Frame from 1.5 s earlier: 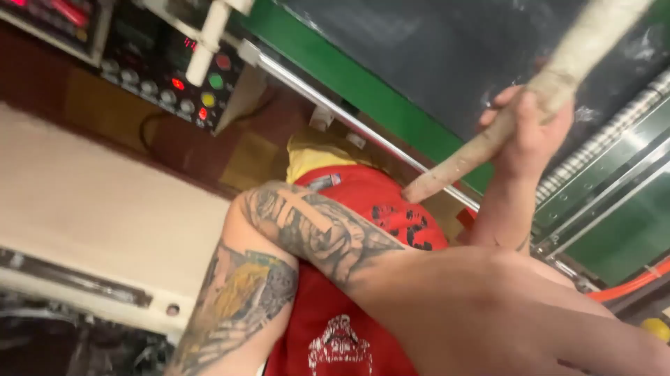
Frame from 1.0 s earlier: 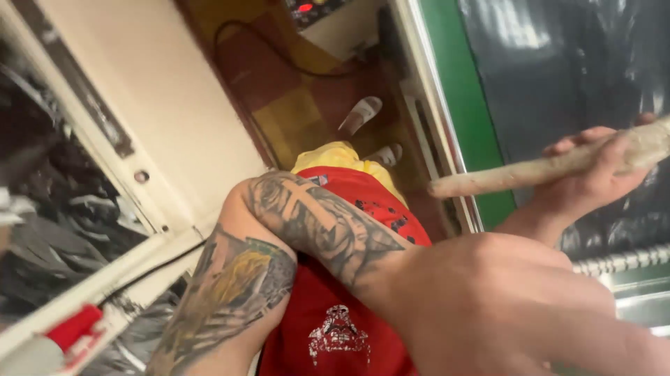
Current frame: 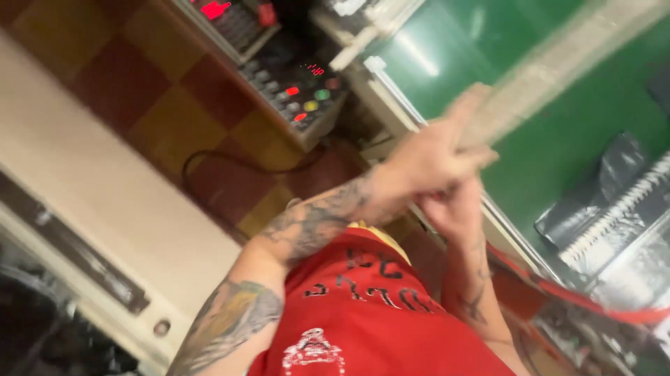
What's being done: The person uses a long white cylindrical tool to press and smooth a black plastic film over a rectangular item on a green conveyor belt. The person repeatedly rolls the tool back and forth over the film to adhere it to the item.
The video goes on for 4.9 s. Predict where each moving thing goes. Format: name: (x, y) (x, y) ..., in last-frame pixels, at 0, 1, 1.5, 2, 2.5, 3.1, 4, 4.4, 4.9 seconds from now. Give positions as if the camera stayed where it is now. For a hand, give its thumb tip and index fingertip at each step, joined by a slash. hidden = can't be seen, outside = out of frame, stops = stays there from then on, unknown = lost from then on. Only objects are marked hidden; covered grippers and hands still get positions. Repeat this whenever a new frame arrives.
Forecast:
long white wrapped stick: (523, 89) (541, 44) (488, 16) (454, 12) outside outside outside outside (574, 15)
black plastic film: hidden (450, 34) (462, 43) (462, 43) (462, 43) (479, 42) (491, 37) (491, 37) (482, 28)
left hand: (490, 156)/(484, 84) (559, 38)/(554, 34) (456, 53)/(455, 31) (434, 47)/(429, 25) (436, 26)/(427, 2) (530, 4)/outside (426, 28)/(430, 1) outside (573, 11)/(562, 29)
right hand: (423, 189)/(430, 158) (532, 93)/(544, 93) (491, 110)/(504, 105) (487, 108)/(502, 101) (493, 107)/(510, 93) (490, 107)/(502, 102) (488, 105)/(504, 94) (489, 105)/(504, 96) (499, 111)/(500, 116)

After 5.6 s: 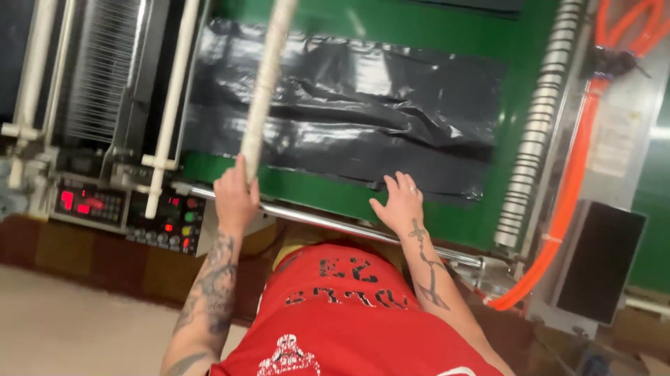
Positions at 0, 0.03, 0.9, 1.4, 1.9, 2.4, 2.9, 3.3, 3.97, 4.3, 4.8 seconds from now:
long white wrapped stick: (258, 120) (246, 120) (395, 45) (370, 96) (210, 88) (267, 32) (405, 76) (275, 115) (209, 25) (404, 64) (377, 88)
black plastic film: (345, 110) (345, 110) (330, 106) (360, 114) (360, 114) (343, 110) (324, 104) (347, 109) (347, 109) (326, 102) (318, 119)
left hand: (256, 181)/(242, 156) (251, 178)/(235, 154) (400, 66)/(386, 43) (355, 125)/(356, 94) (226, 128)/(204, 104) (279, 59)/(257, 36) (422, 58)/(415, 34) (262, 168)/(253, 143) (229, 64)/(207, 37) (415, 81)/(401, 57) (375, 94)/(373, 72)
right hand: (373, 203)/(387, 179) (373, 203)/(387, 179) (390, 198)/(389, 191) (377, 193)/(388, 179) (373, 200)/(386, 180) (382, 196)/(387, 186) (383, 211)/(378, 208) (367, 200)/(387, 176) (370, 206)/(386, 180) (398, 216)/(405, 205) (392, 219)/(396, 213)

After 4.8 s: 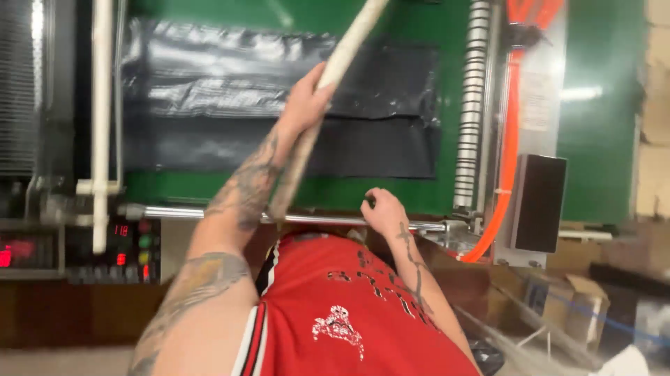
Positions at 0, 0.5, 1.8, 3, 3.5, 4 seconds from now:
long white wrapped stick: (332, 78) (170, 154) (237, 136) (387, 58) (255, 140) (131, 109)
left hand: (331, 85)/(325, 63) (194, 175)/(162, 163) (238, 198)/(221, 175) (388, 66)/(376, 49) (250, 193)/(235, 168) (160, 138)/(122, 121)
right hand: (366, 203)/(367, 196) (352, 189)/(354, 166) (354, 183)/(363, 166) (348, 202)/(356, 205) (346, 191)/(358, 170) (348, 189)/(358, 172)

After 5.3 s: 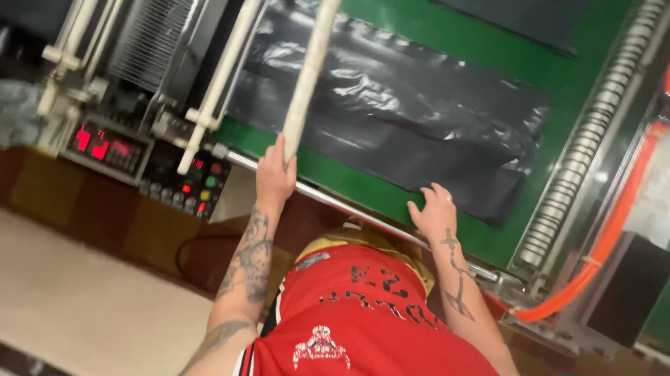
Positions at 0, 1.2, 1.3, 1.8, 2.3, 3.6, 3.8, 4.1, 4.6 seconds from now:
long white wrapped stick: (297, 113) (473, 106) (440, 106) (270, 124) (268, 124) (279, 123) (280, 118) (289, 109) (355, 19)
left hand: (294, 158)/(282, 135) (484, 99)/(493, 88) (439, 111)/(445, 95) (281, 152)/(259, 136) (279, 147)/(257, 132) (285, 154)/(269, 135) (286, 152)/(270, 134) (290, 145)/(275, 125) (361, 36)/(352, 3)
right hand: (410, 203)/(423, 188) (420, 225)/(425, 221) (420, 221)/(426, 217) (419, 219)/(425, 213) (425, 221)/(423, 219) (431, 224)/(425, 221) (430, 224)/(425, 225) (429, 224)/(425, 226) (438, 223)/(433, 226)

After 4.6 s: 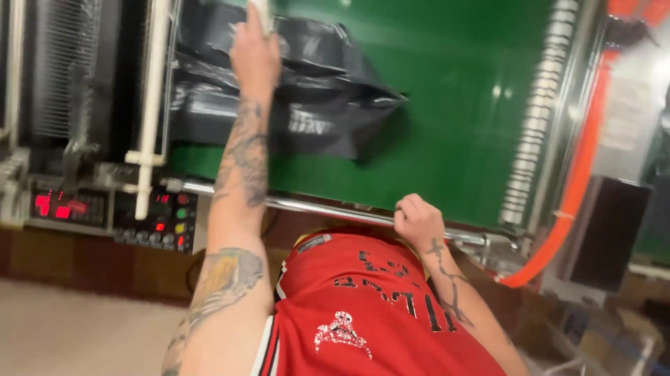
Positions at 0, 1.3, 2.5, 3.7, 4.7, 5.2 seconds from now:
long white wrapped stick: (260, 19) (263, 130) (422, 40) (184, 71) (273, 127) (183, 98)
black plastic film: (288, 89) (322, 97) (334, 87) (343, 111) (343, 111) (346, 99)
left hand: (273, 35)/(250, 3) (262, 176)/(247, 154) (427, 54)/(417, 23) (207, 112)/(178, 87) (272, 169)/(256, 142) (200, 132)/(169, 107)
right hand: (405, 210)/(401, 214) (372, 192)/(396, 161) (386, 191)/(388, 192) (386, 192)/(395, 172) (409, 162)/(414, 154) (382, 125)/(409, 102)

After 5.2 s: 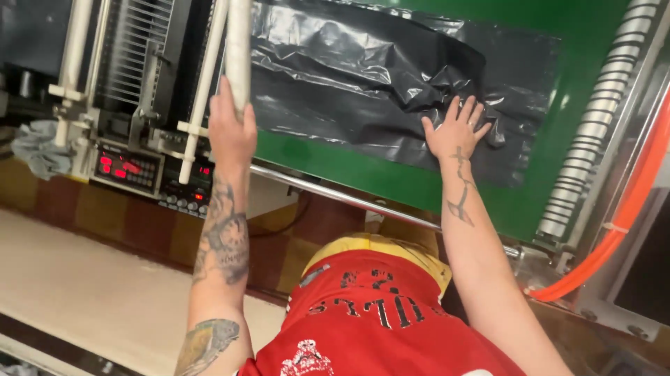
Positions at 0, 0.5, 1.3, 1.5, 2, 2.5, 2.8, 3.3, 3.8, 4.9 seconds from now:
long white wrapped stick: (239, 68) (413, 11) (312, 108) (274, 87) outside (507, 59) (384, 88) (257, 85) (368, 12) (251, 75)
black plastic film: (393, 89) (389, 79) (389, 88) (389, 88) (387, 85) (379, 82) (379, 82) (379, 82) (384, 90) (389, 92)
left hand: (250, 102)/(226, 75) (385, 28)/(400, 34) (306, 156)/(294, 132) (284, 131)/(266, 107) (306, 31)/(294, 0) (512, 52)/(507, 35) (375, 120)/(375, 90) (269, 128)/(250, 104) (368, 41)/(356, 15) (269, 115)/(247, 95)
right hand: (426, 119)/(458, 99) (463, 139)/(482, 120) (436, 164)/(455, 149) (432, 178)/(454, 161) (434, 205)/(442, 206) (440, 208)/(443, 214) (433, 208)/(438, 207) (424, 185)/(445, 168) (434, 183)/(442, 178) (422, 189)/(444, 165)

